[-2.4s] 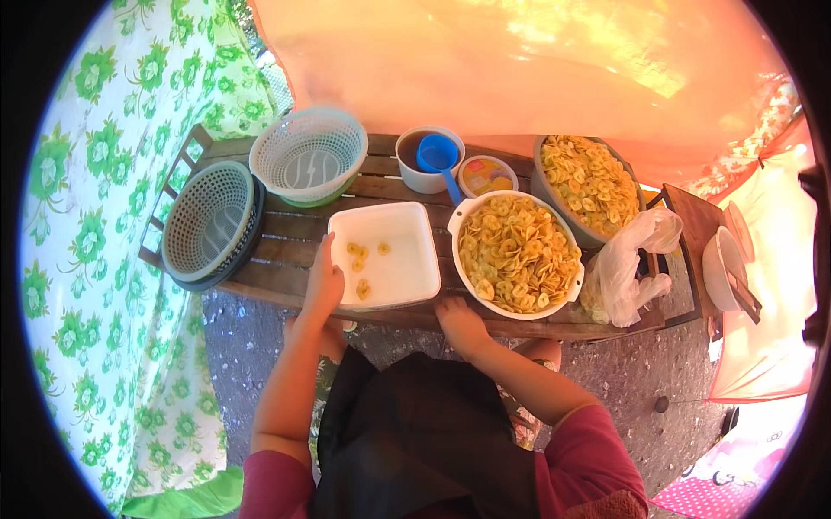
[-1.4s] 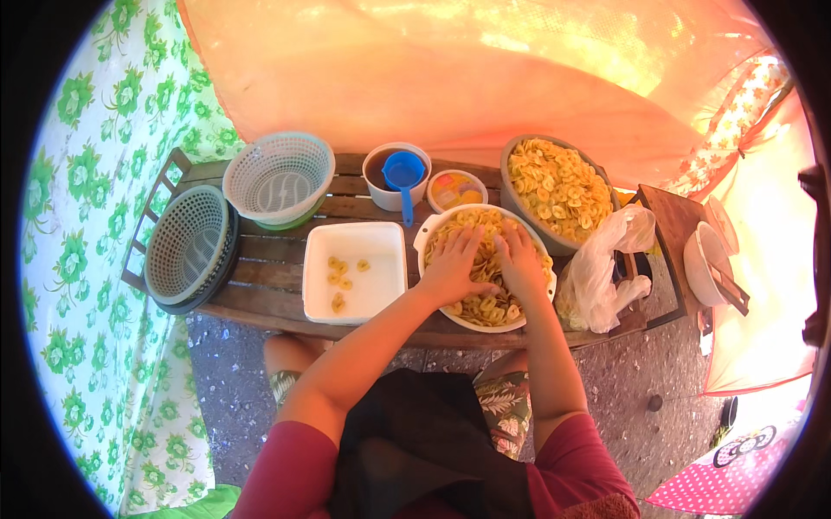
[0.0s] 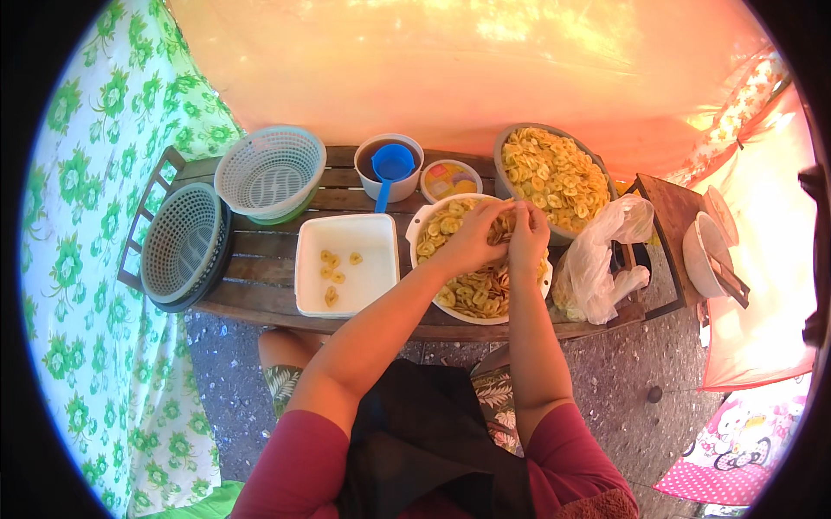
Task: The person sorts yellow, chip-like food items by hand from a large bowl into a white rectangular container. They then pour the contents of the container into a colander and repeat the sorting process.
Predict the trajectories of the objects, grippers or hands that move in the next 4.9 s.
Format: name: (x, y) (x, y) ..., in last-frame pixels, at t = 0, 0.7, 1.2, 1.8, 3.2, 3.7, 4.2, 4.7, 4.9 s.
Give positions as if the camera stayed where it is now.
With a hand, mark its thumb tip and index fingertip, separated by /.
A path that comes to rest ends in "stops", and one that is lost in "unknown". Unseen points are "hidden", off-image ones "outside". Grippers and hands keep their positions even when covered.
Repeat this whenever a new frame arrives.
blue plastic scoop: (392, 165) (392, 165) (392, 165) (392, 165) (392, 165) (392, 165) (392, 165) (369, 169) (373, 169)
handful of yellow banana chips: (501, 227) (388, 211) (347, 281) (347, 281) (347, 281) (347, 281) hidden hidden hidden
handful of yellow banana chips: hidden hidden hidden (484, 212) (494, 224) (421, 206) hidden hidden hidden
left hand: (509, 246)/(512, 205) (405, 226)/(399, 180) (339, 243)/(336, 222) (469, 216)/(470, 192) (478, 225)/(487, 214) (408, 214)/(413, 203) (316, 262)/(314, 247) (321, 280)/(316, 262) (320, 283)/(317, 264)
right hand: (522, 204)/(517, 203) (415, 176)/(415, 173) (415, 197)/(407, 197) (478, 224)/(501, 196) (492, 234)/(499, 212) (419, 220)/(417, 197) (344, 194)/(349, 186) (357, 175)/(361, 182) (353, 178)/(357, 188)

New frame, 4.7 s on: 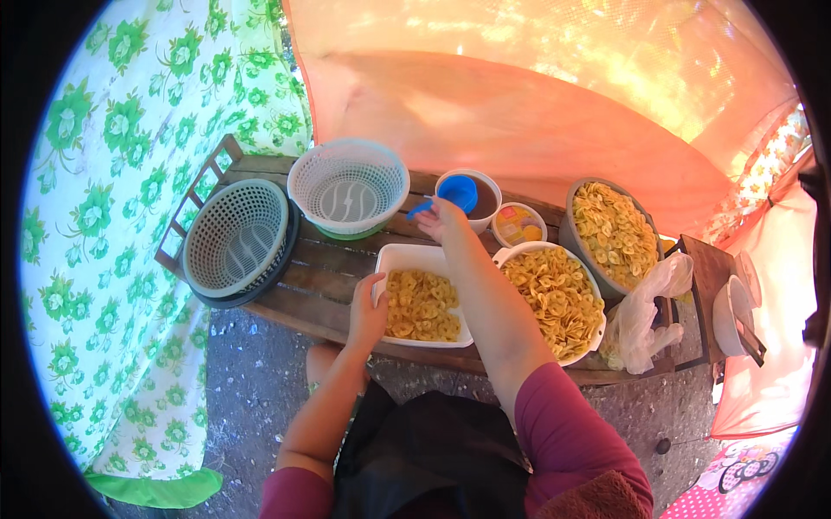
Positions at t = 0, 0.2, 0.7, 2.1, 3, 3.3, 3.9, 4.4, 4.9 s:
white rectangular plastic container: (423, 295) (420, 296) (418, 299) (431, 313) (429, 306) (432, 288) (431, 282) (429, 283) (426, 273)
blue plastic scoop: (456, 195) (457, 195) (455, 192) (483, 199) (475, 203) (484, 194) (455, 246) (466, 222) (483, 206)
left hand: (383, 295)/(381, 275) (382, 298)/(382, 278) (380, 298)/(384, 278) (335, 237)/(327, 231) (384, 296)/(375, 281) (388, 275)/(381, 262) (389, 263)/(382, 252) (390, 269)/(383, 263) (374, 267)/(371, 254)
right hand: (429, 196)/(430, 203) (423, 198)/(424, 208) (422, 184)/(415, 201) (490, 189)/(488, 183) (487, 199)/(494, 198) (499, 191)/(506, 193) (477, 262)/(473, 238) (485, 239)/(490, 219) (478, 274)/(489, 245)

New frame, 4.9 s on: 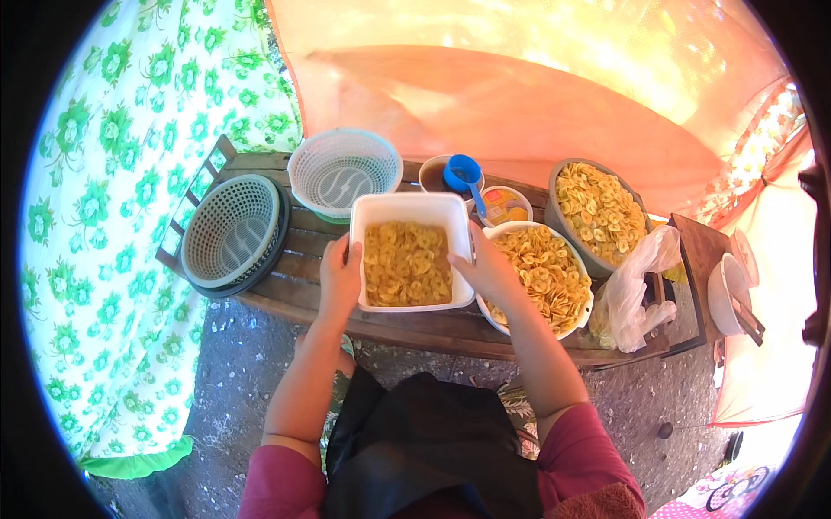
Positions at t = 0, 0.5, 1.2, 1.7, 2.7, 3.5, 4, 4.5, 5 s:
white rectangular plastic container: (412, 252) (416, 251) (425, 249) (417, 268) (417, 267) (423, 263) (420, 263) (419, 257) (425, 256)
left hand: (358, 246)/(355, 234) (366, 251)/(359, 238) (376, 256)/(373, 240) (366, 273)/(366, 259) (369, 279)/(366, 262) (370, 281)/(366, 262) (369, 285)/(363, 267) (366, 277)/(361, 260) (372, 275)/(367, 258)
right hand: (459, 249)/(471, 221) (469, 265)/(481, 233) (475, 265)/(487, 234) (467, 281)/(480, 250) (466, 272)/(477, 244) (468, 271)/(480, 244) (467, 270)/(478, 242) (461, 266)/(473, 239) (470, 266)/(481, 239)

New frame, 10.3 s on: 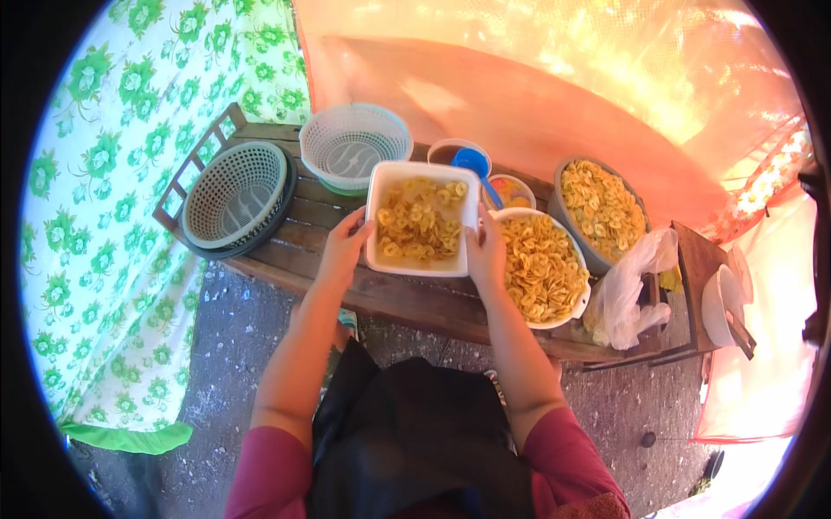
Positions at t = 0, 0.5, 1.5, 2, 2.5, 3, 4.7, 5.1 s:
white rectangular plastic container: (422, 219) (423, 222) (424, 227) (426, 227) (423, 227) (424, 233) (425, 236) (433, 226)

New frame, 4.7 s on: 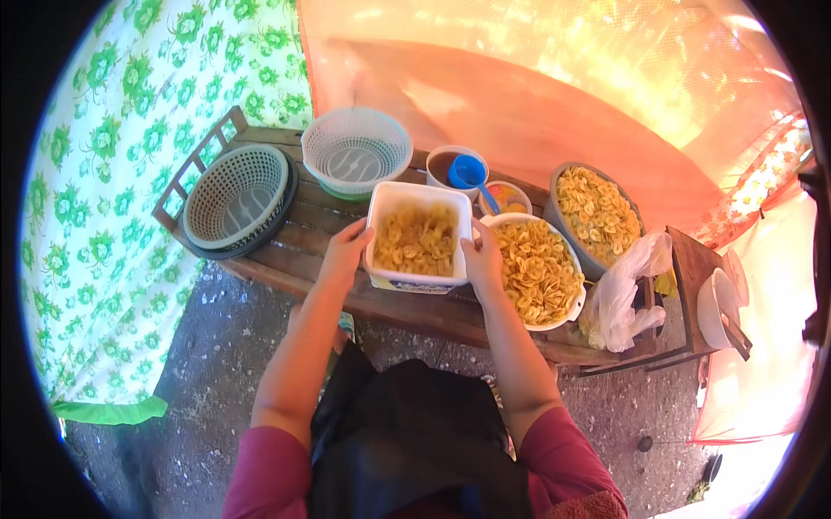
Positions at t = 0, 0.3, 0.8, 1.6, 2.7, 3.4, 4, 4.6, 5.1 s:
white rectangular plastic container: (418, 236) (425, 226) (429, 227) (427, 231) (423, 244) (425, 240) (434, 238) stops
left hand: (372, 231)/(371, 215) (371, 230)/(370, 215) (375, 230)/(374, 215) (373, 234)/(373, 220) (374, 242)/(371, 227) (379, 238)/(377, 223) (386, 241)/(384, 228) stops

